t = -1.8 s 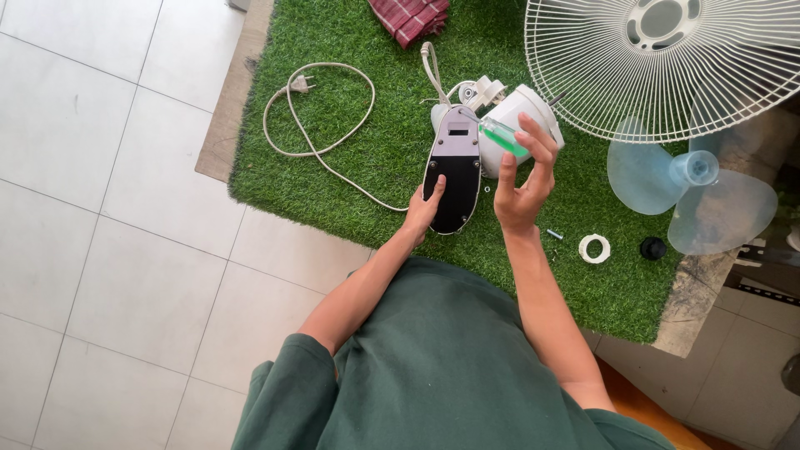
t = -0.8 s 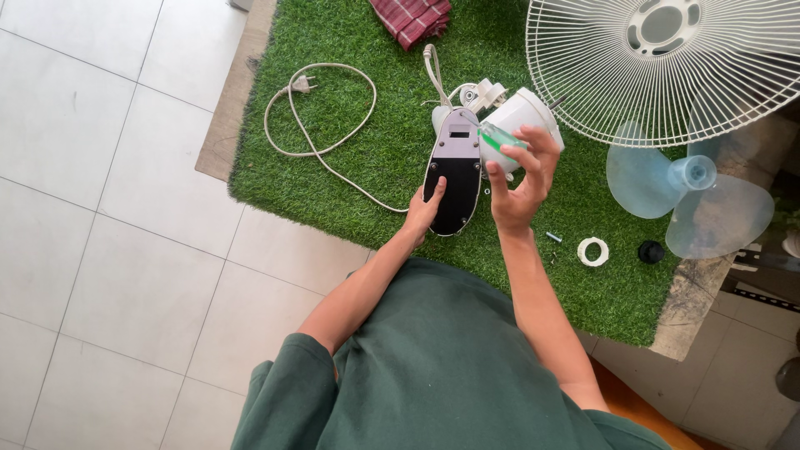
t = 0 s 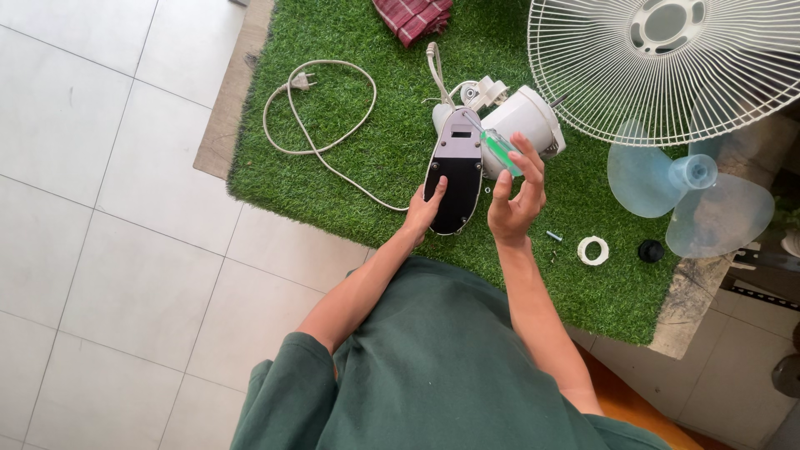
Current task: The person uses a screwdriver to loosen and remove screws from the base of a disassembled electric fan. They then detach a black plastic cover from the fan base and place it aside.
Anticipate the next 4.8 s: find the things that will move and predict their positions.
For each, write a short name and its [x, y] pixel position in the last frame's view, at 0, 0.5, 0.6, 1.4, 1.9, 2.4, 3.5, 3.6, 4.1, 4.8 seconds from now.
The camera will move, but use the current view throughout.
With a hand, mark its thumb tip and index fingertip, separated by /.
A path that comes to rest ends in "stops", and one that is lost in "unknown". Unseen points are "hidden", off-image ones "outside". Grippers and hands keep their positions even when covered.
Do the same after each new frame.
right hand: [505, 171]/[512, 153] [493, 168]/[505, 159] [493, 170]/[502, 160] [487, 173]/[490, 168] [502, 175]/[513, 153] [483, 176]/[494, 165] [498, 177]/[501, 170] [497, 180]/[497, 172] [483, 177]/[497, 163] [501, 177]/[516, 159]

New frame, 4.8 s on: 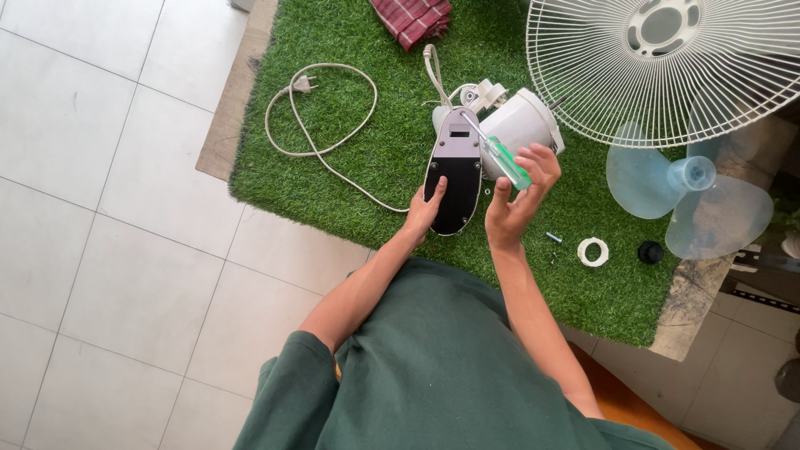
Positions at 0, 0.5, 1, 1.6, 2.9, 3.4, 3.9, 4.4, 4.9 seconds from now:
green-handled screwdriver: [494, 148] [481, 150] [487, 149] [481, 154] [484, 141] [490, 134] [490, 135] [492, 119] [499, 123]
right hand: [501, 177]/[515, 160] [479, 180]/[494, 171] [483, 169]/[494, 162] [469, 178]/[496, 168] [489, 169]/[520, 148] [508, 164]/[522, 139] [488, 157]/[509, 131] [494, 133]/[510, 116] [498, 128]/[513, 117]

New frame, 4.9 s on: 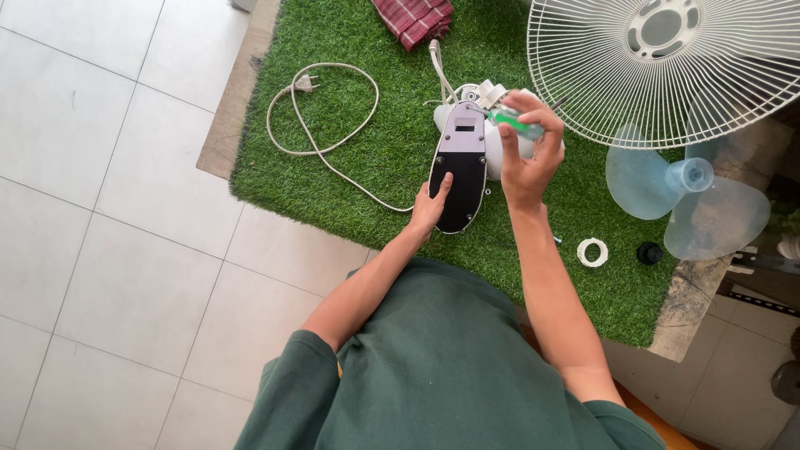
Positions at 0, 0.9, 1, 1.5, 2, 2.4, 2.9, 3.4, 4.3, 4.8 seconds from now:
green-handled screwdriver: [502, 119] [505, 122] [508, 121] [503, 118] [560, 149] [547, 209] [524, 213] [517, 214] stops
right hand: [501, 124]/[517, 113] [504, 122]/[526, 109] [502, 127]/[538, 113] [507, 127]/[512, 108] [587, 145]/[595, 130] [573, 175]/[574, 175] [547, 206]/[565, 199] [514, 206]/[522, 195] [472, 218]/[478, 213] [471, 218]/[478, 214]

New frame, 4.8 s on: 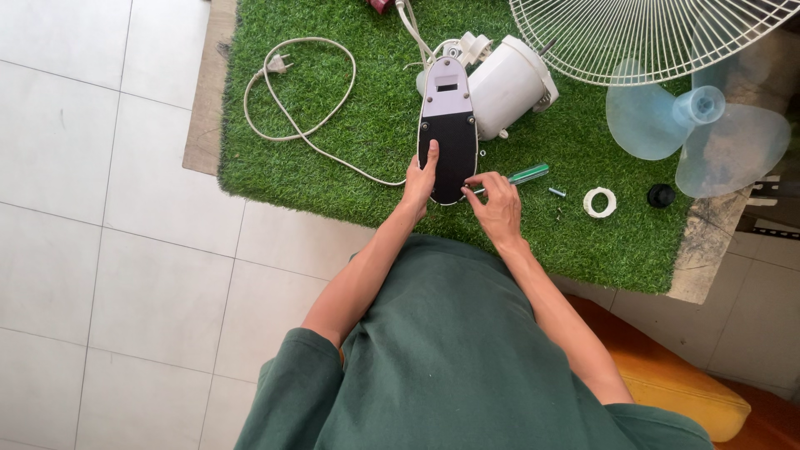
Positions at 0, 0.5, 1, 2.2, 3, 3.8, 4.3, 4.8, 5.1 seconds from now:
green-handled screwdriver: [510, 180] [510, 180] [510, 180] [511, 189] [513, 224] [504, 227] [503, 227] [500, 223] [503, 219]
right hand: [462, 191]/[470, 185] [463, 189]/[473, 189] [458, 189]/[467, 183] [512, 197]/[515, 183] [518, 242]/[522, 225] [511, 245]/[514, 229] [509, 246]/[512, 231] [509, 245]/[511, 222] [510, 232]/[518, 222]

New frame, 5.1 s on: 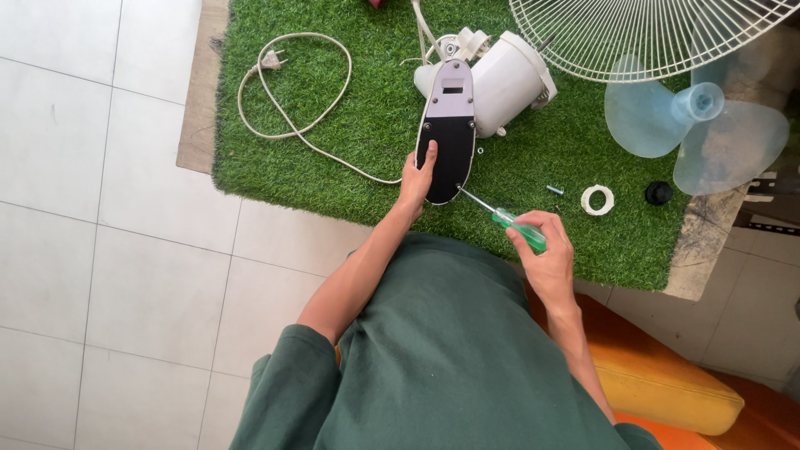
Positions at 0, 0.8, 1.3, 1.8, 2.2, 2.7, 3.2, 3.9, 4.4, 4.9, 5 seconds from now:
green-handled screwdriver: [502, 219] [494, 212] [495, 208] [515, 208] [494, 194] [493, 199] [501, 201] [498, 203] [499, 203] [511, 198] [512, 196]
right hand: [509, 232]/[517, 222] [497, 228]/[501, 218] [497, 224]/[509, 209] [519, 199]/[526, 177] [467, 185]/[474, 176] [465, 187]/[470, 180] [469, 188]/[469, 182] [465, 188]/[474, 184] [468, 189]/[472, 184] stops

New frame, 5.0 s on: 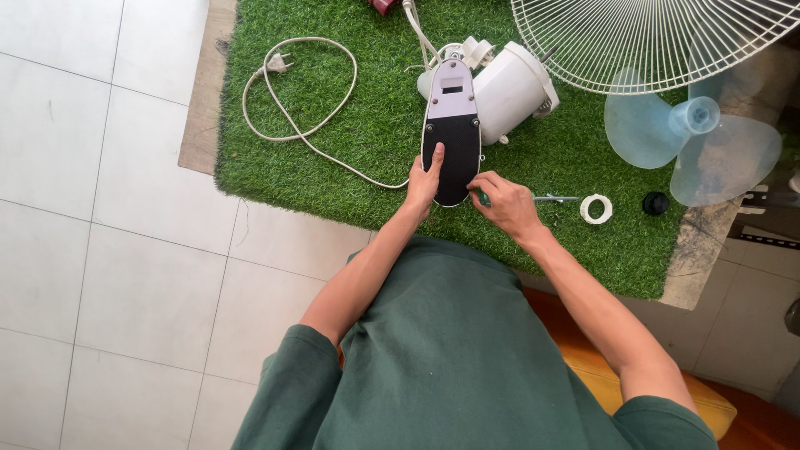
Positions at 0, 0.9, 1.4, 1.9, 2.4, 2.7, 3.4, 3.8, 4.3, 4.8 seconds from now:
green-handled screwdriver: [514, 199] [501, 209] [502, 206] [506, 207] [518, 207] [522, 201] [529, 186] [529, 199] stops
small metal screw: [469, 188] [466, 189] [467, 190] [474, 191] [486, 191] [491, 189] [491, 189] hidden hidden hidden
right hand: [474, 195]/[473, 187] [466, 195]/[471, 188] [465, 197]/[472, 189] [472, 197]/[480, 192] [485, 196]/[493, 190] [490, 183]/[508, 175] [517, 176]/[529, 160] [442, 202]/[446, 182] [440, 199]/[444, 187] [442, 198]/[446, 189]

